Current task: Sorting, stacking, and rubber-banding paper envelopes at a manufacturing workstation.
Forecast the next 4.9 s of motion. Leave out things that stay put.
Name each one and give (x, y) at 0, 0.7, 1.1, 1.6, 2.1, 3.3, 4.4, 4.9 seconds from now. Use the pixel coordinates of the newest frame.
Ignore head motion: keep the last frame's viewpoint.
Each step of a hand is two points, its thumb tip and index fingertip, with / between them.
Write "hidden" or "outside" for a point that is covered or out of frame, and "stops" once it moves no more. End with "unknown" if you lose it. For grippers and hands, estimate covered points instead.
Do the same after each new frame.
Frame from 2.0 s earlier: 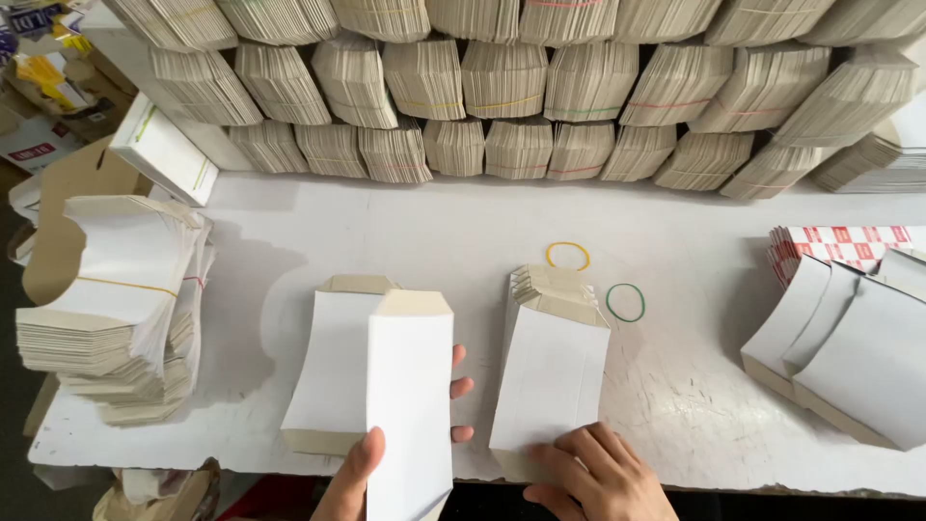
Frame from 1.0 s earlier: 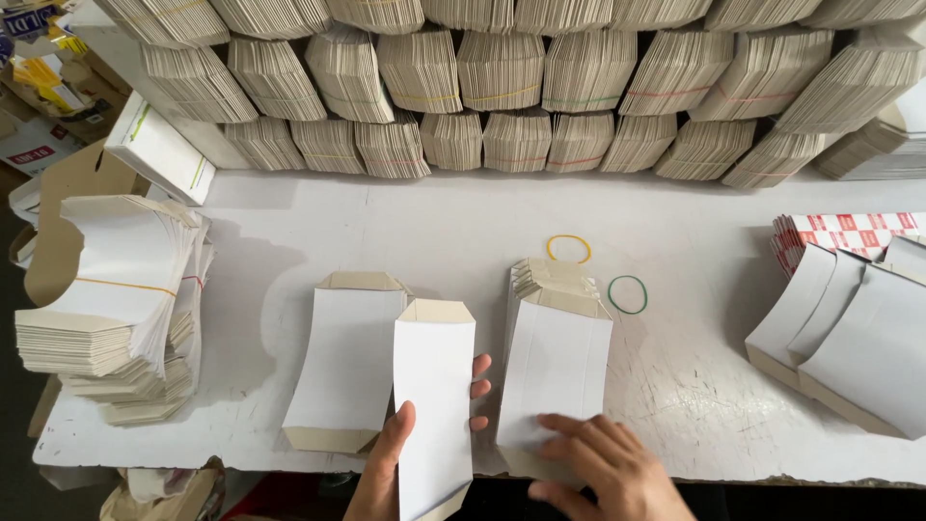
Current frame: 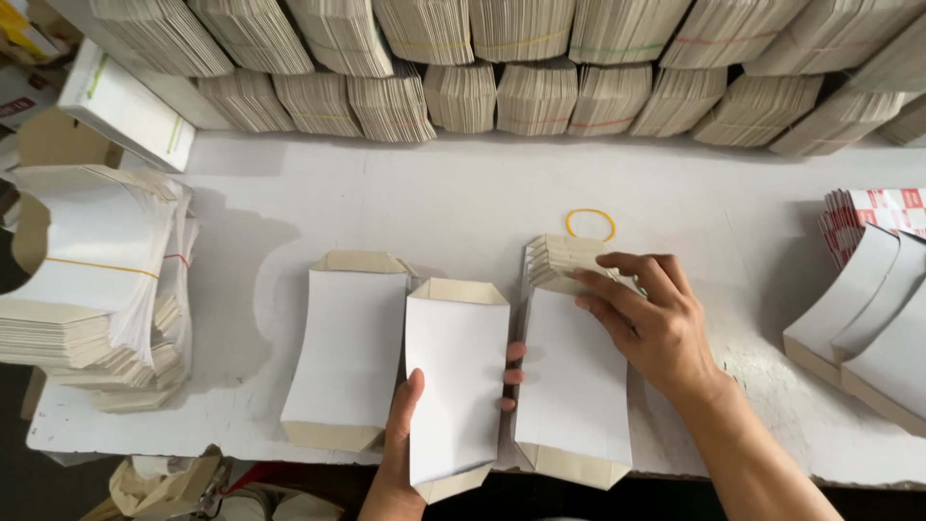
bunch of white envelopes: (456, 388) (453, 379) (450, 377) (452, 377) (458, 381) (454, 377) (454, 392) (505, 415)
white envelope with beige flaps: (574, 376) (589, 386) (602, 393) (584, 398) (584, 471) (830, 401) (913, 309) (913, 309)
left hand: (413, 367)/(485, 332) (409, 361)/(484, 325) (405, 356)/(473, 321) (408, 352)/(476, 318) (418, 355)/(486, 320) (411, 352)/(484, 315) (372, 368)/(486, 322) (452, 468)/(509, 348)
right hand: (582, 298)/(580, 272) (596, 293)/(591, 281) (591, 300)/(600, 282) (629, 301)/(618, 281) (620, 433)/(611, 397) outside (556, 484)/(561, 437) (522, 478)/(514, 451)

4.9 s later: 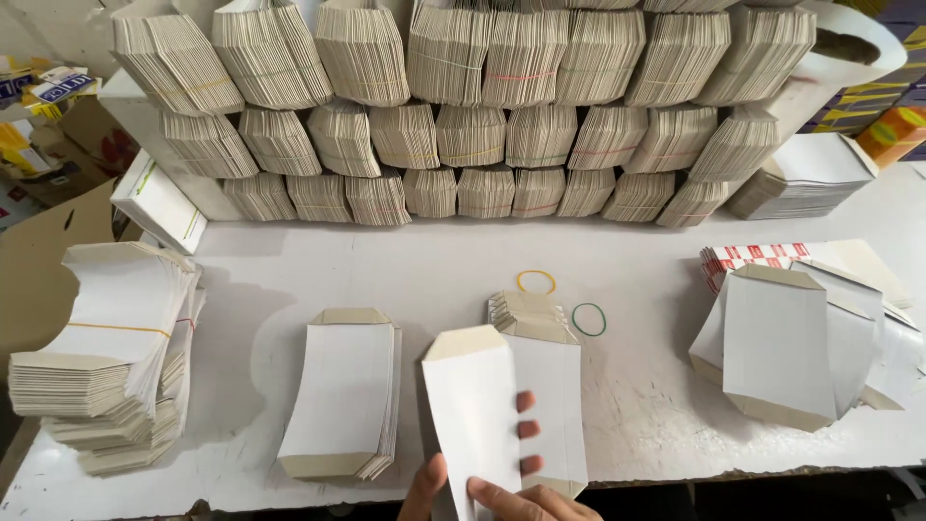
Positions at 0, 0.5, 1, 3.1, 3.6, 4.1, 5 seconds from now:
bunch of white envelopes: (475, 420) (524, 494) (391, 507) hidden (419, 421) (501, 433) (518, 429)
left hand: (437, 447)/(477, 377) outside/(544, 457) outside/(408, 445) unknown
right hand: (495, 507)/(486, 481) (578, 438)/(585, 392) (515, 500)/(526, 463) (547, 399)/(568, 372) (557, 464)/(550, 455) (543, 383)/(562, 342) (544, 386)/(581, 341)

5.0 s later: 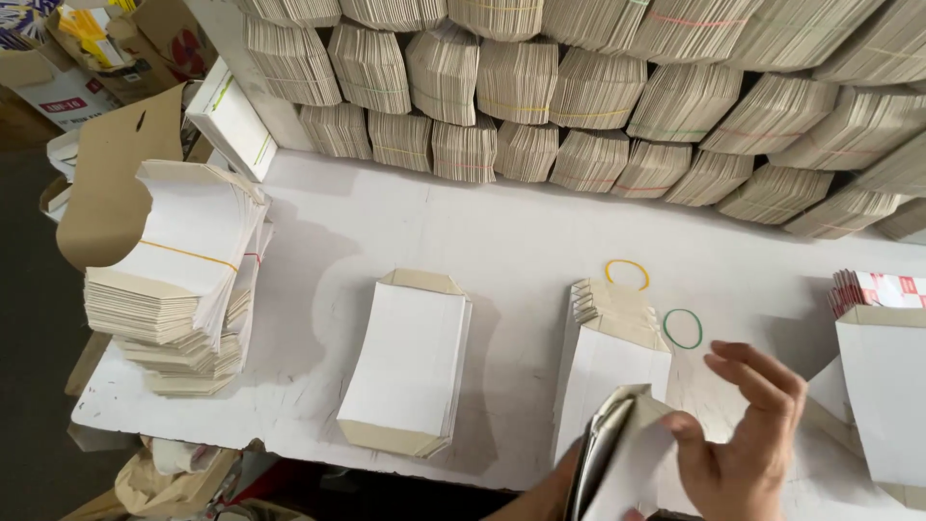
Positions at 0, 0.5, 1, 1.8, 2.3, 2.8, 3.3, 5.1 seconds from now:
bunch of white envelopes: (619, 456) (476, 414) (518, 416) (480, 415) (476, 418) (472, 420) (544, 450) (503, 433)
left hand: (534, 474)/(537, 382) (483, 455)/(482, 360) (521, 457)/(517, 391) (489, 467)/(487, 361) unknown
right hand: (651, 408)/(712, 368) (609, 492)/(619, 498) (553, 481)/(551, 471) (586, 494)/(608, 486) (557, 490)/(582, 444) (512, 492)/(509, 487) (609, 419)/(639, 382) (500, 386)/(511, 331)

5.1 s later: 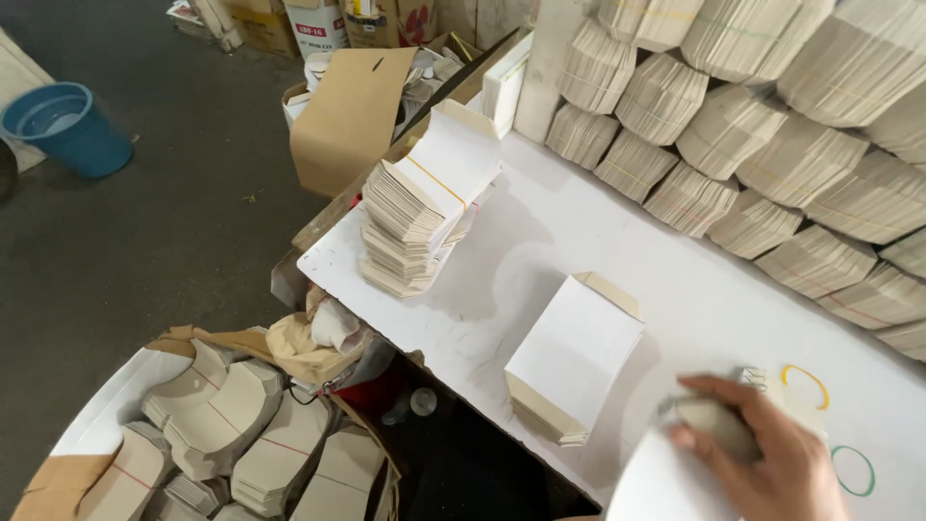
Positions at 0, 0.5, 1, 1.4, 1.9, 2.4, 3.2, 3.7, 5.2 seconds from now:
bunch of white envelopes: (677, 478) (582, 356) (602, 357) stops
white envelope with beige flaps: hidden hidden (758, 504) outside outside outside stops
bunch of white envelopes: hidden hidden hidden hidden hidden hidden (693, 511) (634, 487) (674, 493)
right hand: (674, 432)/(700, 386) (597, 291)/(606, 259) outside/(754, 505) outside outside outside outside outside outside

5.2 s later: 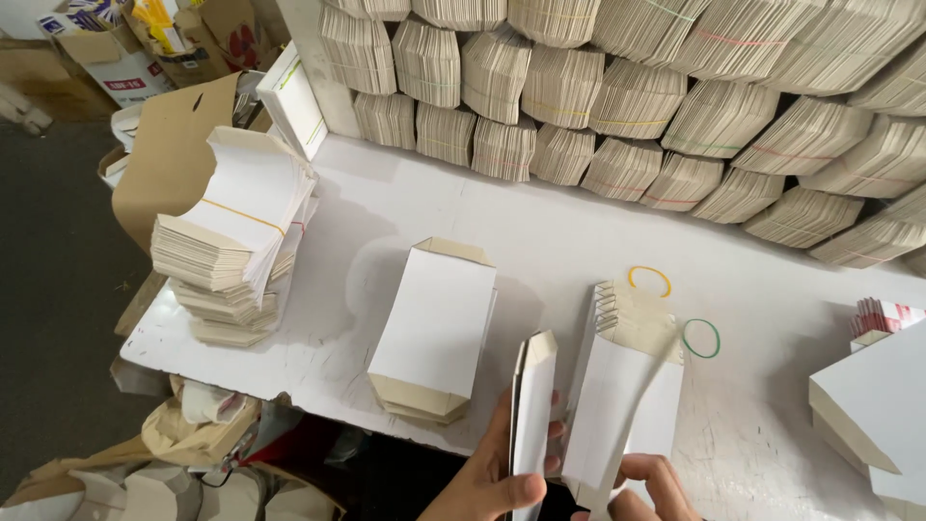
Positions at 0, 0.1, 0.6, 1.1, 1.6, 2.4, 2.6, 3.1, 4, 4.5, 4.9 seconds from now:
bunch of white envelopes: (531, 423) (530, 428) (634, 472) (555, 420) (564, 413) (537, 404) (538, 402) (544, 405) (593, 442) (515, 404) (500, 398)
left hand: (531, 469)/(528, 380) (534, 460)/(525, 391) (614, 519)/(624, 450) (554, 472)/(556, 390) (558, 487)/(561, 383) (515, 476)/(538, 379) (532, 471)/(539, 381) (534, 442)/(529, 391) (522, 472)/(553, 411) (484, 432)/(534, 374) (463, 416)/(521, 368)
right hand: (574, 507)/(609, 508) (585, 479)/(581, 480) (683, 443)/(717, 410) (600, 483)/(612, 500) (556, 480)/(563, 487) (582, 495)/(612, 489) (602, 484)/(614, 497) (543, 479)/(555, 487) (634, 391)/(698, 350) (566, 490)/(589, 440) (590, 486)/(615, 487)

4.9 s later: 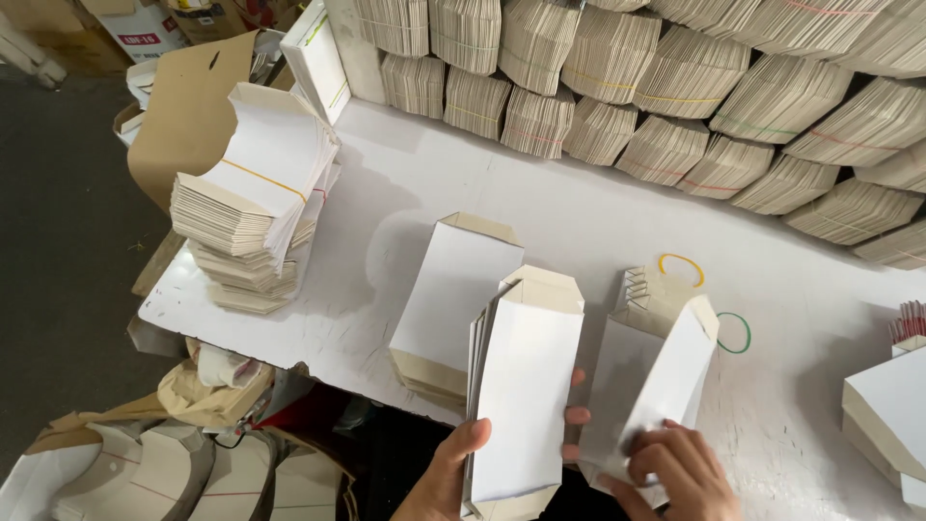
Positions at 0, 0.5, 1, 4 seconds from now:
bunch of white envelopes: (522, 394) (547, 398) (595, 434) (648, 430)
left hand: (486, 414)/(542, 360) (522, 413)/(558, 394) (537, 490)/(578, 409) (552, 388)/(624, 421)
right hand: (603, 479)/(629, 481) (547, 487)/(575, 508) (660, 395)/(681, 370) (725, 412)/(741, 389)

